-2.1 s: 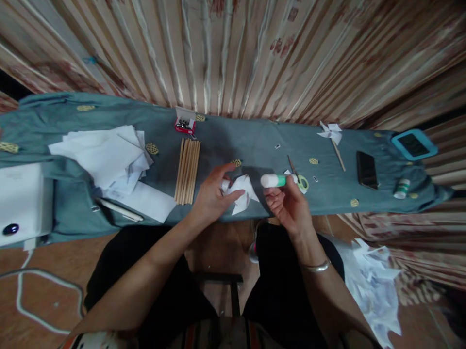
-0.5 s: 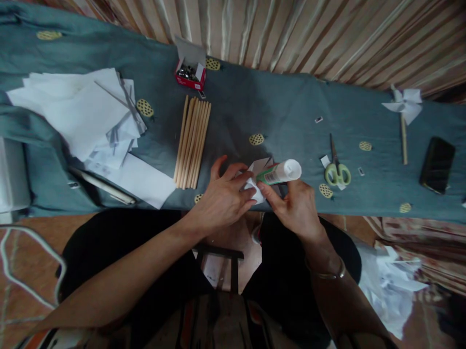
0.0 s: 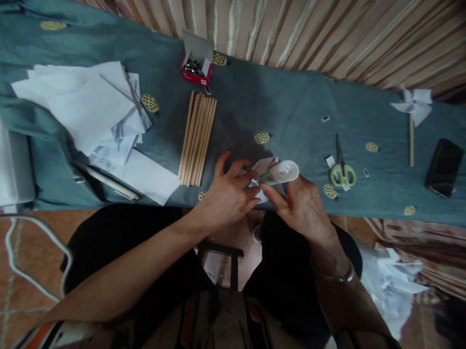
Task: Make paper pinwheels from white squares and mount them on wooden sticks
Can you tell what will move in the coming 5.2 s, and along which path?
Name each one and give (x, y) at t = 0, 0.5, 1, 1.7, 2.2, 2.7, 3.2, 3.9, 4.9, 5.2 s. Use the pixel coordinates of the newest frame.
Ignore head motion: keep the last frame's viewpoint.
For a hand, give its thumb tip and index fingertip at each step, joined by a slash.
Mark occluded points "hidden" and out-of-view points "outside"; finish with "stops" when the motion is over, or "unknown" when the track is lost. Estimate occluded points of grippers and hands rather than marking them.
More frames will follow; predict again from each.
green and white glue stick: (277, 174) (281, 177) (326, 162) (311, 161) (307, 162) (292, 169) (282, 169) (280, 174) (310, 172) (307, 174)
translucent white glue stick cap: (245, 167) (245, 167) (245, 167) (245, 167) (235, 183) (250, 194) (251, 192) (250, 193) (255, 185) (255, 185)
left hand: (259, 199)/(261, 200) (259, 199)/(261, 200) (260, 198)/(260, 197) (235, 194)/(237, 168) (235, 189)/(241, 180) (250, 202)/(257, 187) (249, 199)/(255, 185) (249, 199)/(255, 185) (259, 193)/(258, 176) (263, 196)/(258, 180)
right hand: (261, 187)/(265, 171) (264, 191)/(268, 177) (315, 164)/(314, 165) (323, 157)/(317, 158) (315, 159)/(307, 164) (276, 177)/(280, 171) (270, 181)/(271, 174) (272, 187)/(266, 175) (326, 171)/(309, 167) (318, 176)/(305, 170)

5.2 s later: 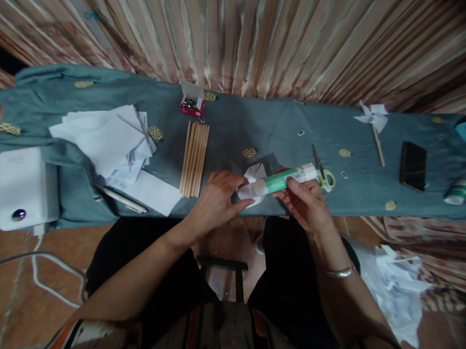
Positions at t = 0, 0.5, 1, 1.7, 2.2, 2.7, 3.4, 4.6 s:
green and white glue stick: (285, 179) (284, 180) (276, 180) (248, 158) (237, 158) stops
translucent white glue stick cap: (245, 192) (245, 192) (247, 189) (228, 171) (223, 167) stops
left hand: (253, 201)/(248, 188) (253, 199)/(248, 186) (255, 198)/(245, 186) (241, 173)/(233, 166) (237, 175)/(234, 161) (239, 197)/(252, 193) (251, 200)/(252, 200) (251, 195)/(249, 195)
right hand: (288, 180)/(282, 176) (285, 181)/(280, 175) (274, 179)/(270, 181) (267, 167)/(266, 157) (278, 191)/(270, 182) (275, 193)/(267, 180) (272, 203)/(262, 192) (254, 194)/(254, 196)

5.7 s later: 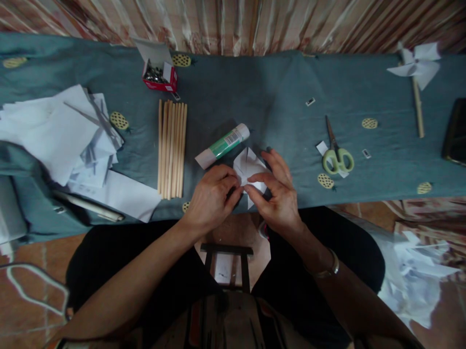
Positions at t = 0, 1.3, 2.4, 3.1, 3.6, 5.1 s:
left hand: (242, 187)/(240, 191) (244, 193)/(245, 189) (246, 202)/(245, 198) (244, 201)/(245, 198) (243, 200)/(244, 197) (234, 192)/(238, 189)
right hand: (247, 187)/(247, 184) (250, 192)/(237, 183) (257, 196)/(252, 196) (247, 189)/(248, 189) (245, 188)/(248, 187) (271, 190)/(256, 178)

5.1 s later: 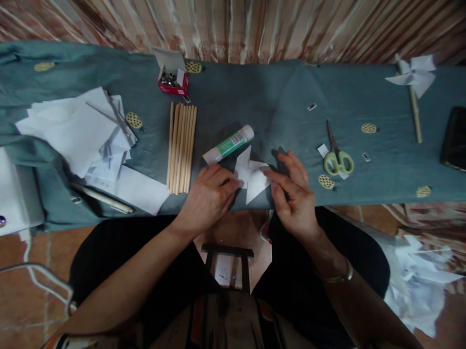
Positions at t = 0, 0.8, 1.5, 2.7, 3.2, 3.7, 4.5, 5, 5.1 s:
left hand: (239, 189)/(243, 186) (247, 195)/(245, 195) (249, 196)/(250, 190) (251, 198)/(256, 192) (252, 194)/(256, 189) stops
right hand: (274, 187)/(260, 175) (270, 191)/(263, 182) (264, 194)/(261, 196) (262, 186)/(262, 188) (261, 184)/(261, 186) (261, 184)/(259, 185) (261, 187)/(251, 178) stops

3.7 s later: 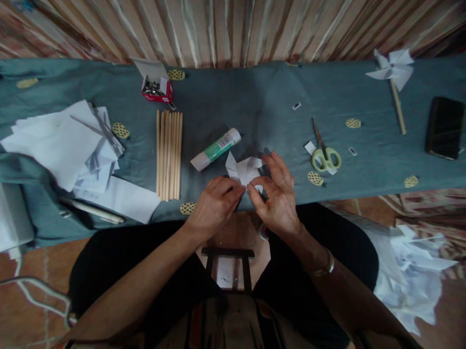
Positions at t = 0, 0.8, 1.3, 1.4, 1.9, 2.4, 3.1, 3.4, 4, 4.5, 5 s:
white folded paper pinwheel: (244, 172) (243, 171) (240, 169) (241, 171) (241, 170) (242, 171) (245, 174) (244, 171) (252, 180) (240, 179) (218, 171)
left hand: (243, 195)/(246, 190) (242, 195)/(246, 191) (242, 195)/(244, 190) (242, 195)/(244, 190) (242, 195)/(243, 192) (242, 194)/(244, 190) (242, 195)/(244, 190) (241, 196)/(244, 190) (231, 186)/(220, 153) (240, 187)/(232, 159) (220, 180)/(208, 148)
right hand: (250, 186)/(248, 187) (251, 189)/(240, 181) (249, 191)/(236, 179) (251, 191)/(237, 180) (251, 188)/(237, 176) (259, 188)/(242, 175) (263, 184)/(251, 164) (254, 182)/(261, 155) (262, 173)/(270, 154) (252, 167)/(257, 150) (225, 180)/(235, 152)

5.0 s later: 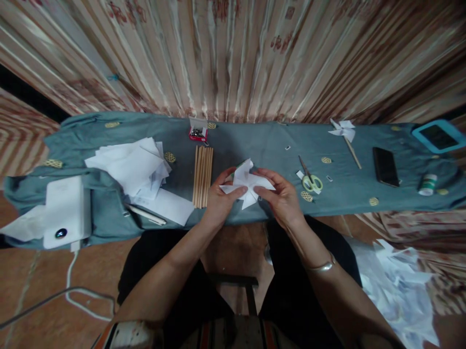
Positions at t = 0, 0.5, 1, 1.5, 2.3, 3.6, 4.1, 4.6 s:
white folded paper pinwheel: (246, 183) (243, 181) (235, 168) (186, 137) (153, 135) (156, 137) (167, 140) (211, 152)
small metal thumbtack: hidden hidden hidden hidden hidden hidden (221, 139) (253, 167)
left hand: (249, 188)/(238, 169) (246, 185)/(237, 171) (237, 172)/(224, 157) (192, 139)/(178, 133) (159, 135)/(147, 127) (161, 139)/(149, 130) (173, 141)/(163, 133) (215, 153)/(206, 142)
right hand: (253, 188)/(257, 172) (250, 186)/(255, 171) (267, 172)/(267, 166) (232, 158)/(232, 160) (196, 131)/(196, 133) (195, 128)/(191, 132) (220, 138)/(219, 141) (253, 165)/(254, 168)

